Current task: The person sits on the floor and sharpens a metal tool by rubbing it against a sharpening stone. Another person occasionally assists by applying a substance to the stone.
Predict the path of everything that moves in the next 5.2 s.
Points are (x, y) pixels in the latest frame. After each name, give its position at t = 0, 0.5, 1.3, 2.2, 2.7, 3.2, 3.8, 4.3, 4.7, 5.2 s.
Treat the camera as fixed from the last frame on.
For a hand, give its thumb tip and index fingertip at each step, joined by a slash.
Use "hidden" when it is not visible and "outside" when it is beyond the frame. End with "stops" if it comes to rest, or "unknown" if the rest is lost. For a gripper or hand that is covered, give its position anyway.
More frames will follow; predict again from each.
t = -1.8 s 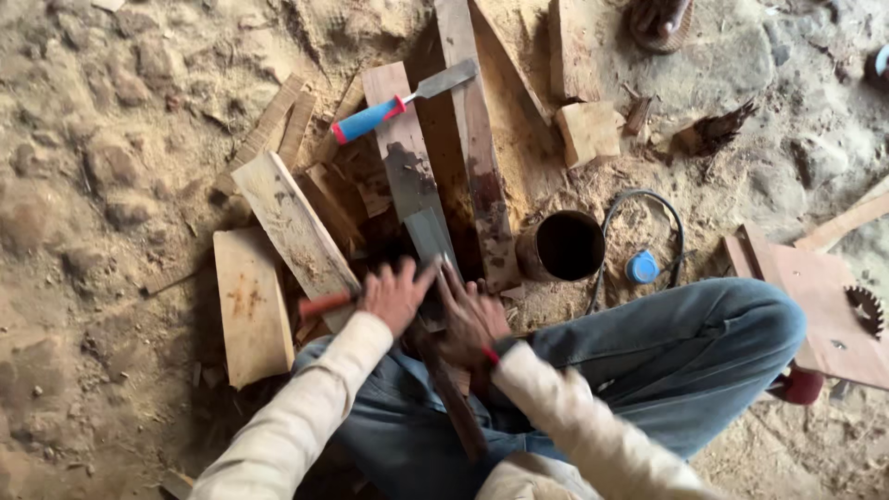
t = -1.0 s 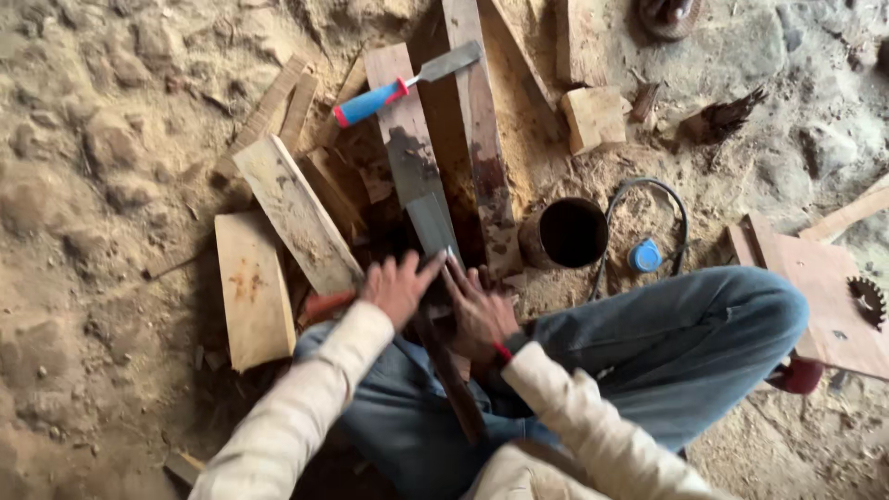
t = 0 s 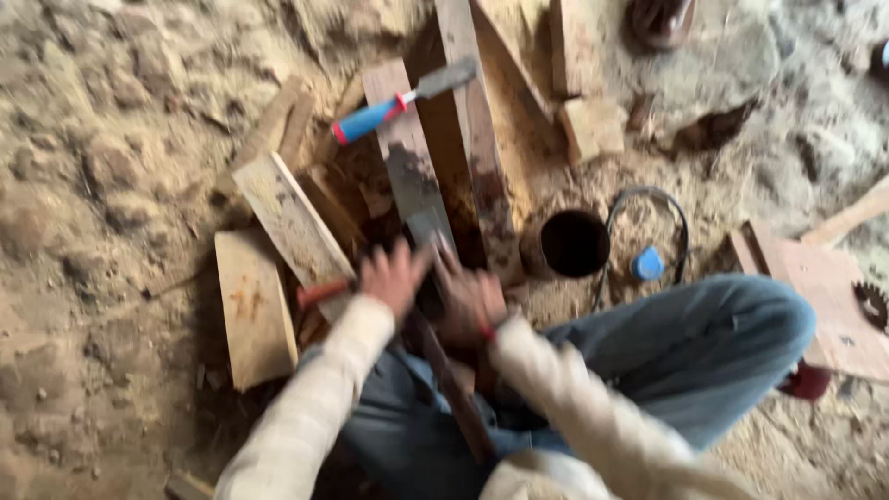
chisel with orange handle: (361, 282) (358, 262) (359, 284) (382, 209) (426, 240) (398, 279) (377, 288) (365, 273) (365, 245) (354, 212)
left hand: (394, 265)/(431, 235) (401, 258)/(430, 226) (395, 270)/(437, 239) (390, 205)/(403, 175) (442, 244)/(442, 199) (441, 254)/(433, 221) (447, 249)/(435, 213) (420, 234)/(414, 203) (423, 220)/(428, 198) (413, 204)/(418, 179)
right hand: (439, 306)/(438, 240) (442, 288)/(434, 238) (442, 326)/(444, 250) (433, 205)/(447, 158) (456, 211)/(455, 205) (455, 219)/(452, 211) (460, 235)/(452, 213) (456, 239)/(457, 218) (435, 261)/(428, 211) (420, 266)/(416, 207)

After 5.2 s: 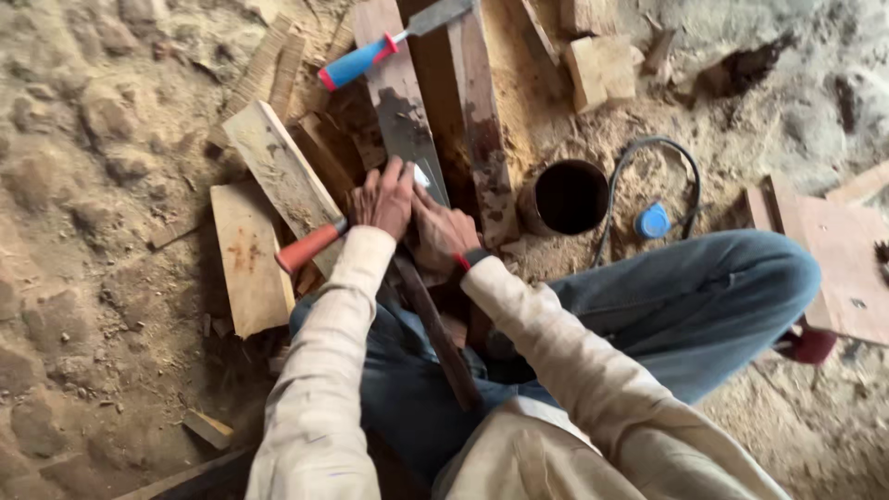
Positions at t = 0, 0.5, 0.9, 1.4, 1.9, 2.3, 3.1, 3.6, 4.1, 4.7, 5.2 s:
chisel with orange handle: (349, 224) (346, 226) (349, 237) (351, 251) (364, 278) (361, 276) (347, 244) (359, 268) (368, 230) (395, 264) (397, 272)
left hand: (409, 213)/(415, 186) (412, 214)/(411, 199) (413, 221)/(413, 199) (412, 226)/(414, 212) (416, 237)/(420, 215) (420, 238)/(420, 210) (411, 226)/(412, 206) (418, 237)/(421, 214) (387, 182)/(394, 178) (408, 233)/(425, 241) (413, 246)/(424, 245)
right hand: (418, 278)/(413, 216) (416, 273)/(413, 204) (413, 274)/(413, 217) (417, 284)/(417, 227) (409, 290)/(417, 226) (421, 294)/(416, 232) (429, 270)/(412, 216) (418, 285)/(416, 224) (412, 230)/(410, 180) (433, 221)/(432, 194) (446, 246)/(446, 190)

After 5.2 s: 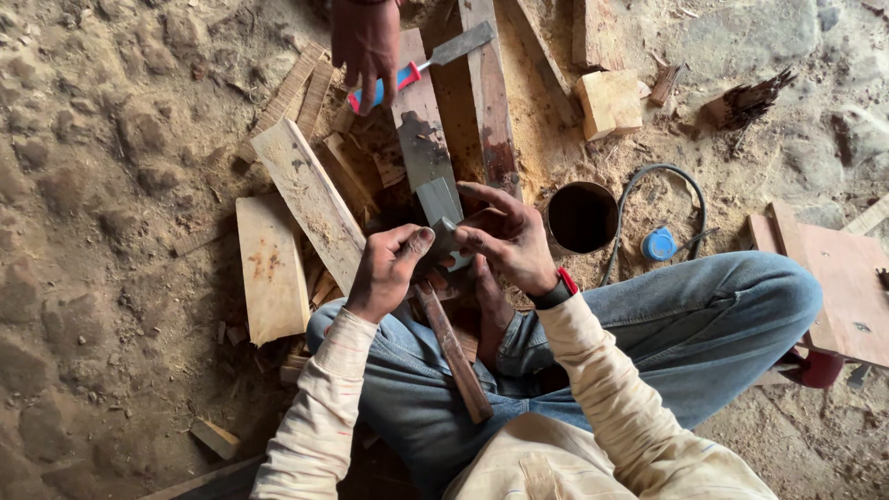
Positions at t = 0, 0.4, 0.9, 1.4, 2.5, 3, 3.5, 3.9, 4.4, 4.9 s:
chisel with orange handle: (414, 258) (390, 282) (375, 264) (366, 246) (381, 263) (379, 253) (398, 261) (399, 284) (389, 263) (391, 280)
left hand: (431, 234)/(441, 235) (436, 261)/(442, 227) (409, 242)/(433, 219) (419, 228)/(427, 214) (418, 242)/(437, 214) (424, 246)/(444, 220) (437, 240)/(440, 207) (464, 253)/(460, 220) (452, 238)/(453, 213) (447, 238)/(451, 213)
right hand: (462, 235)/(464, 183) (470, 221)/(473, 200) (471, 255)/(446, 229) (454, 259)/(446, 223) (455, 273)/(443, 215) (455, 287)/(451, 230) (472, 220)/(467, 213) (471, 235)/(466, 227) (469, 269)/(470, 234) (446, 289)/(451, 224)

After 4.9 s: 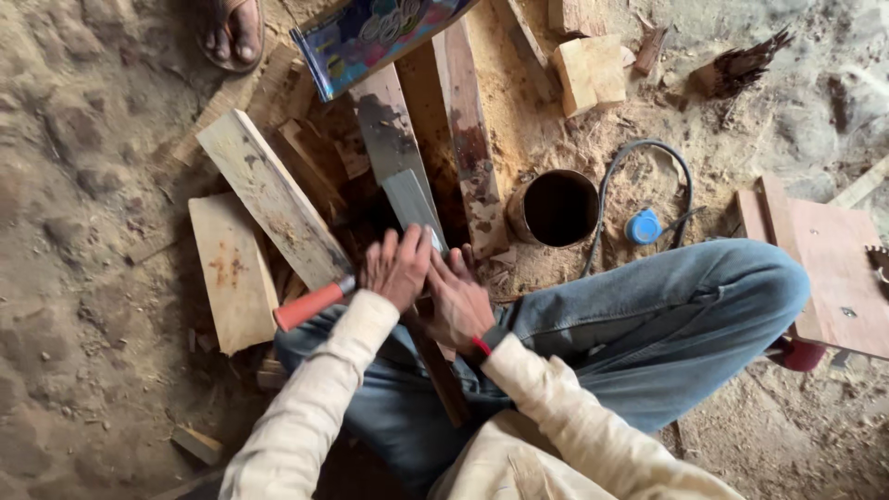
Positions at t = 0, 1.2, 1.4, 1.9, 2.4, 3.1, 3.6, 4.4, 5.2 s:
chisel with orange handle: (354, 282) (362, 277) (346, 245) (347, 230) (354, 250) (340, 244) (335, 219) (377, 223) (388, 283)
left hand: (414, 232)/(418, 205) (420, 229)/(423, 199) (414, 218)/(414, 190) (417, 218)/(417, 201) (416, 223)/(417, 201) (413, 220)/(414, 200) (409, 201)/(410, 181) (390, 185)/(406, 185) (403, 249)/(428, 249)
right hand: (412, 289)/(413, 224) (417, 282)/(419, 219) (416, 278)/(414, 207) (430, 265)/(421, 211) (421, 288)/(421, 226) (419, 278)/(415, 207) (414, 262)/(411, 195) (451, 204)/(465, 158) (457, 247)/(455, 189)

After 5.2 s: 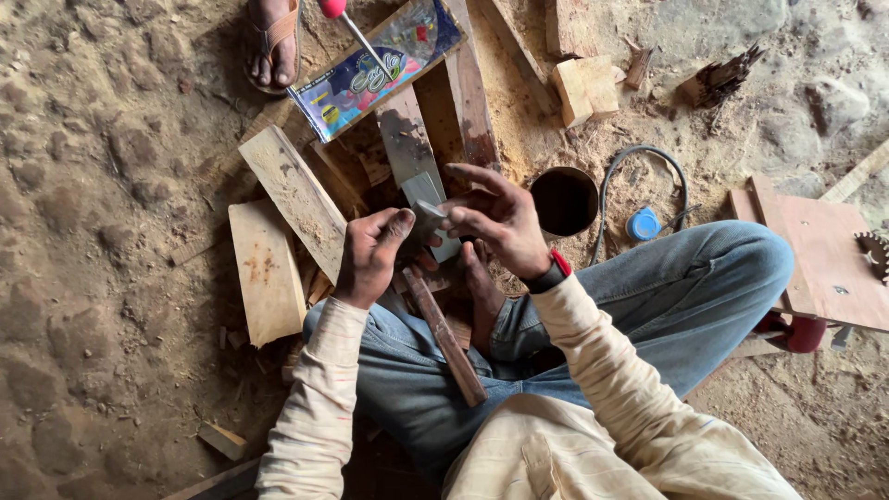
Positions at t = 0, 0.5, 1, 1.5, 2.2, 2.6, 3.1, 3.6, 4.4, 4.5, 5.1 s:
chisel with orange handle: (396, 247) (392, 271) (375, 259) (375, 262) (371, 282) (373, 272) (363, 214) (369, 274) (370, 283) (370, 285) (370, 252)
left hand: (409, 213)/(431, 220) (429, 263)/(435, 216) (409, 243)/(438, 218) (408, 244)/(432, 216) (415, 248)/(430, 218) (411, 250)/(436, 223) (381, 204)/(392, 172) (430, 246)/(420, 200) (435, 251)/(427, 216) (434, 253)/(426, 217) (423, 229)/(431, 207)
right hand: (456, 212)/(453, 166) (461, 216)/(463, 194) (460, 224)/(461, 219) (459, 253)/(448, 221) (460, 249)/(451, 233) (459, 260)/(444, 224) (435, 196)/(445, 148) (442, 220)/(439, 202) (445, 234)/(451, 225) (447, 233)/(453, 226) (437, 276)/(436, 226)

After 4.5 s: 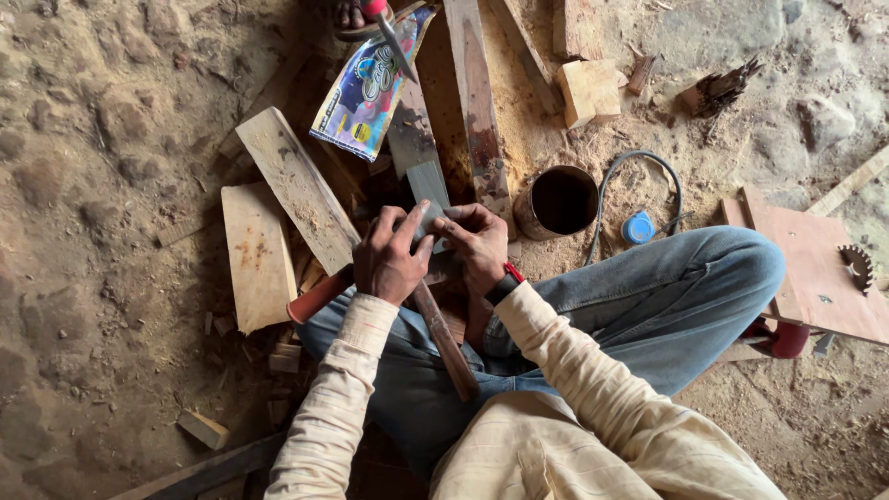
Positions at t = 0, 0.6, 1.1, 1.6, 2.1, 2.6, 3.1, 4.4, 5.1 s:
chisel with orange handle: (364, 267) (364, 235) (365, 236) (359, 200) (360, 197) (338, 194) (376, 234) (363, 211) (397, 305)
left hand: (430, 237)/(424, 200) (418, 214)/(427, 193) (420, 213)/(430, 189) (419, 196)/(426, 174) (419, 195)/(428, 170) (402, 165)/(410, 145) (430, 200)/(404, 184) (380, 195)/(396, 170) (415, 287)/(421, 258)
right hand: (442, 219)/(448, 212) (430, 262)/(432, 211) (425, 267)/(425, 204) (425, 257)/(425, 188) (430, 250)/(428, 187) (418, 217)/(405, 163) (457, 242)/(447, 205) (434, 188)/(442, 136) (470, 251)/(469, 240)

